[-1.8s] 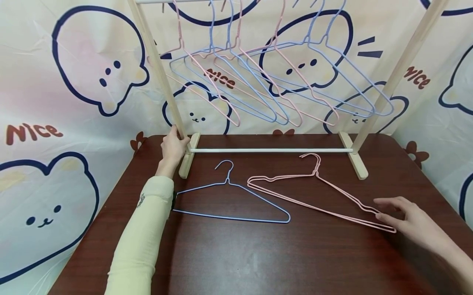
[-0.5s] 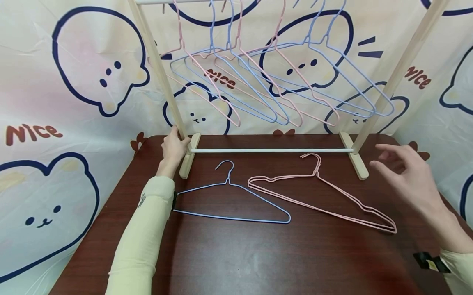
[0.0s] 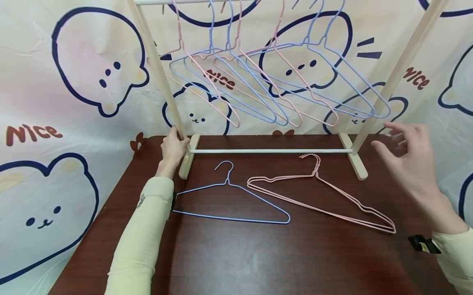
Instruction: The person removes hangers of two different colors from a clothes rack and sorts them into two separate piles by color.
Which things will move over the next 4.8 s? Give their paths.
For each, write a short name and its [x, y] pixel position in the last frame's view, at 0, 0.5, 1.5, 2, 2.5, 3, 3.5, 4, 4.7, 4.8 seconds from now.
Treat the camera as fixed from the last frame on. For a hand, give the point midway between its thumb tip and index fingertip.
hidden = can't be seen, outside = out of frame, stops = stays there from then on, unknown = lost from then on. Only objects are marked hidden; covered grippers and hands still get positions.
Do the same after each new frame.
blue wire hanger: [333, 75] [333, 75] [330, 75] [331, 74] [347, 75] [355, 76] [365, 78] [348, 102] [331, 126] [325, 131]
right hand: [375, 135] [377, 114] [366, 102] [372, 103] [380, 108] [393, 112] [403, 118] [388, 138] [371, 158] [367, 161]

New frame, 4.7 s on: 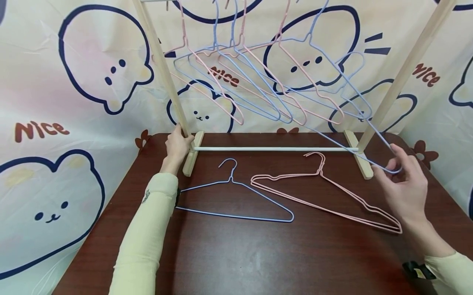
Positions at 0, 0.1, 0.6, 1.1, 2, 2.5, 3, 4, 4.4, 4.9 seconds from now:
blue wire hanger: [336, 124] [330, 130] [303, 148] [277, 165] [237, 191] [234, 199] [234, 202] stops
right hand: [378, 157] [374, 160] [346, 174] [322, 186] [280, 199] [278, 208] [280, 211] [310, 176] [325, 161] [353, 131]

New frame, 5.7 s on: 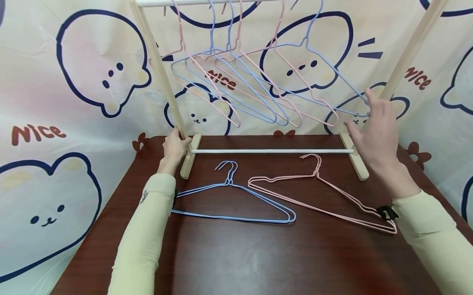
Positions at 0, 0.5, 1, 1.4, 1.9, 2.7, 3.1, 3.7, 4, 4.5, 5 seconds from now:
blue wire hanger: [313, 75] [309, 76] [318, 74] [336, 63] [326, 91] [302, 130] [288, 146] [263, 165] [253, 175] [236, 194] [233, 200]
right hand: [351, 106] [349, 101] [356, 106] [372, 103] [364, 129] [344, 160] [332, 171] [309, 185] [297, 191] [280, 201] [278, 208]

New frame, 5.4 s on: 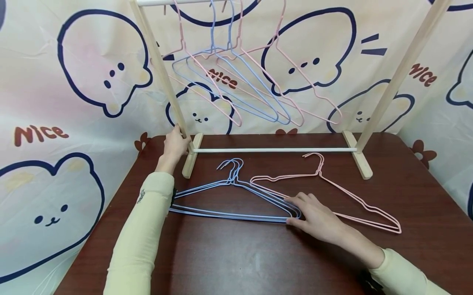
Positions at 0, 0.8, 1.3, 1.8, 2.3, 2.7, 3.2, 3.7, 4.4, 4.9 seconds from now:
pink wire hanger: [286, 78] [286, 78] [286, 78] [286, 78] [286, 78] [286, 78] [285, 79] [285, 79] [297, 72] [316, 84]
right hand: [280, 210] [297, 185] [314, 163] [324, 142] [329, 120] [327, 110] [322, 108] [321, 109] [339, 109] [358, 124]

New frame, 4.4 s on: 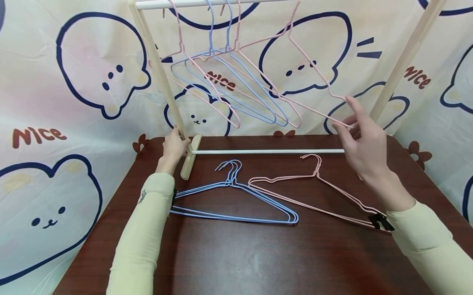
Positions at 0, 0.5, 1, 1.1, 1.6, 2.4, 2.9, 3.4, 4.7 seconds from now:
pink wire hanger: [294, 75] [313, 86] [323, 108] [323, 114] [324, 138] [323, 169] [322, 183] [322, 192] [320, 196]
right hand: [335, 111] [354, 126] [367, 146] [368, 150] [374, 171] [380, 198] [381, 206] [378, 211] [370, 208]

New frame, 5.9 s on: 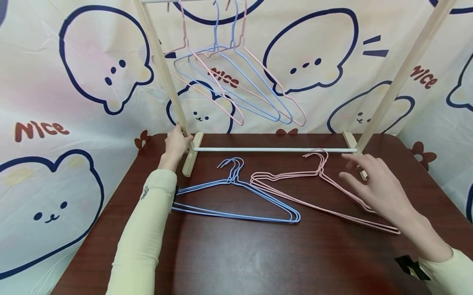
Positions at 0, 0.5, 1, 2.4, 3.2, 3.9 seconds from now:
pink wire hanger: [257, 79] [257, 79] [257, 79] [259, 77] [277, 72] [296, 65]
right hand: [337, 167] [324, 148] [310, 129] [294, 106] [318, 104] [347, 102]

